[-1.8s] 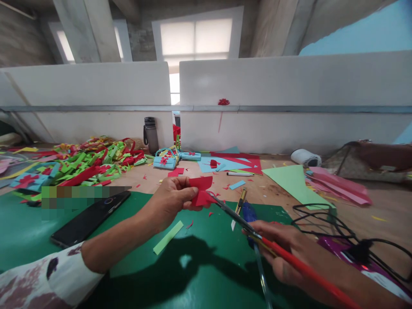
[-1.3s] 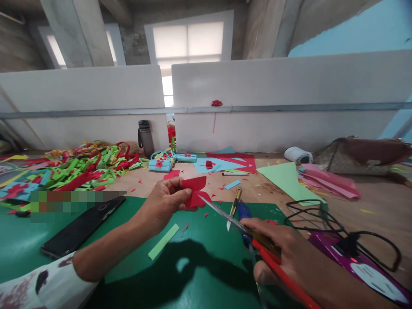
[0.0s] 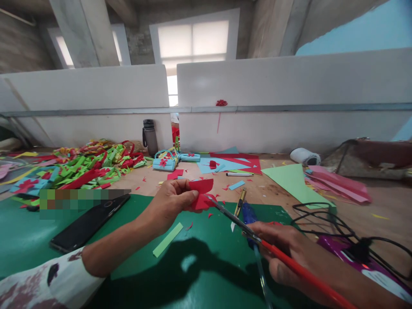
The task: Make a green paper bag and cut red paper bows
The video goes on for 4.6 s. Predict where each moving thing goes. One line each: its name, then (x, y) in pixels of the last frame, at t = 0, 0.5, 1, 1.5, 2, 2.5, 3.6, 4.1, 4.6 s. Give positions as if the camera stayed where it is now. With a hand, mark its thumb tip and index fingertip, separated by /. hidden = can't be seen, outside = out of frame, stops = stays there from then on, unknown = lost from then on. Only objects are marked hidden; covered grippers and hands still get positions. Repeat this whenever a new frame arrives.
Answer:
small red paper bow cutout: (202, 194) (201, 194) (201, 195) (202, 196) (202, 196) (202, 196) (201, 196) (200, 192) (213, 205)
scissors with red and yellow handles: (263, 243) (264, 243) (262, 243) (263, 244) (262, 244) (263, 244) (263, 247) (264, 244) (253, 214)
left hand: (203, 194)/(200, 194) (202, 191)/(199, 193) (203, 194)/(201, 194) (203, 196)/(202, 194) (203, 196)/(201, 195) (205, 197)/(200, 197) (204, 201)/(200, 202) (201, 198)/(200, 198) (219, 210)/(215, 213)
right hand: (263, 267)/(247, 248) (266, 271)/(248, 247) (261, 266)/(246, 244) (260, 268)/(249, 252) (259, 269)/(251, 258) (258, 271)/(250, 256) (260, 271)/(250, 257) (270, 284)/(252, 252) (233, 221)/(239, 207)

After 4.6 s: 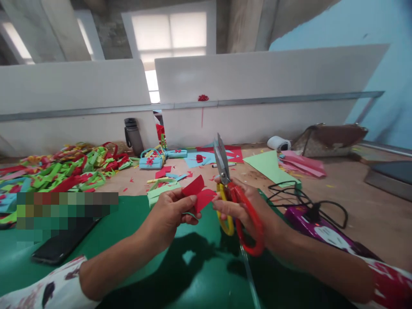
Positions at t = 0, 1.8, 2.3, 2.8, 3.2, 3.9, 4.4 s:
small red paper bow cutout: (198, 193) (184, 183) (174, 178) (180, 183) (182, 186) stops
scissors with red and yellow handles: (230, 196) hidden hidden (236, 220) stops
left hand: (202, 197)/(199, 200) (186, 184)/(181, 185) (177, 180)/(171, 181) (182, 184)/(179, 185) (185, 186)/(182, 186) stops

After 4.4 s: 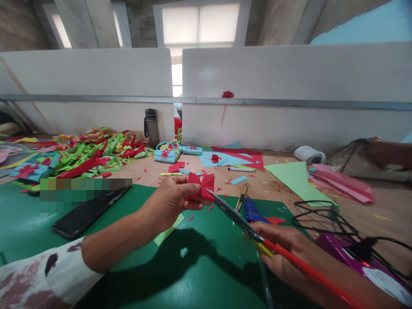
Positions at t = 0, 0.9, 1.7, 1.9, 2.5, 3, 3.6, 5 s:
left hand: (206, 187)/(201, 187) (206, 188)/(204, 190) (207, 188)/(206, 190) (208, 188)/(207, 191) (208, 188)/(207, 192) (209, 189)/(207, 192) (210, 189)/(207, 192) (202, 194)/(203, 193)

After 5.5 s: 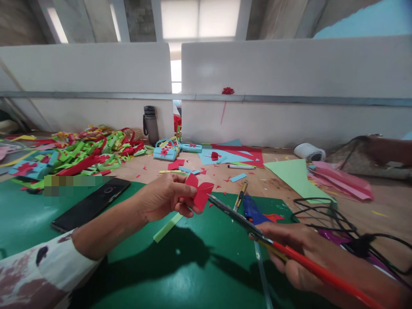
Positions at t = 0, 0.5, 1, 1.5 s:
right hand: (272, 270)/(261, 260) (266, 265)/(253, 250) stops

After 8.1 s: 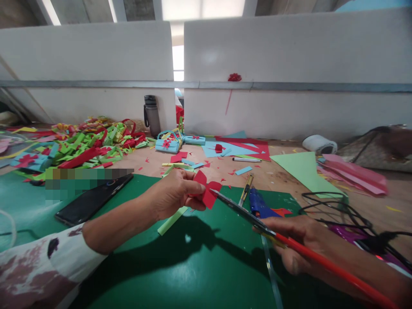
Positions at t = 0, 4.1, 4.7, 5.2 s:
right hand: (268, 261)/(261, 251) (273, 261)/(273, 256) (276, 264)/(267, 257) (282, 271)/(264, 256)

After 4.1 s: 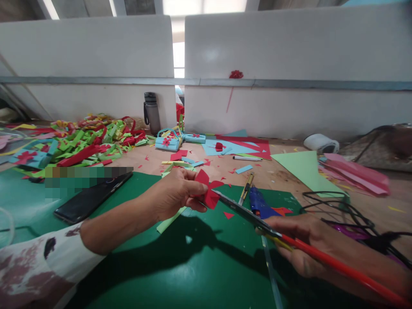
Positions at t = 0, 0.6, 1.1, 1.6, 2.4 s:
small red paper bow cutout: (208, 189) (209, 189) (209, 189) (208, 188) (216, 194)
scissors with red and yellow handles: (279, 236) (279, 236) (279, 238) (280, 245) (232, 240)
left hand: (213, 191)/(209, 191) (213, 192)/(210, 192) (214, 192)/(210, 193) (213, 192)/(209, 194) (222, 197)/(217, 199)
right hand: (273, 260)/(274, 256) (276, 264)/(268, 256) (283, 270)/(265, 255) (289, 278)/(265, 259) (245, 256)/(227, 236)

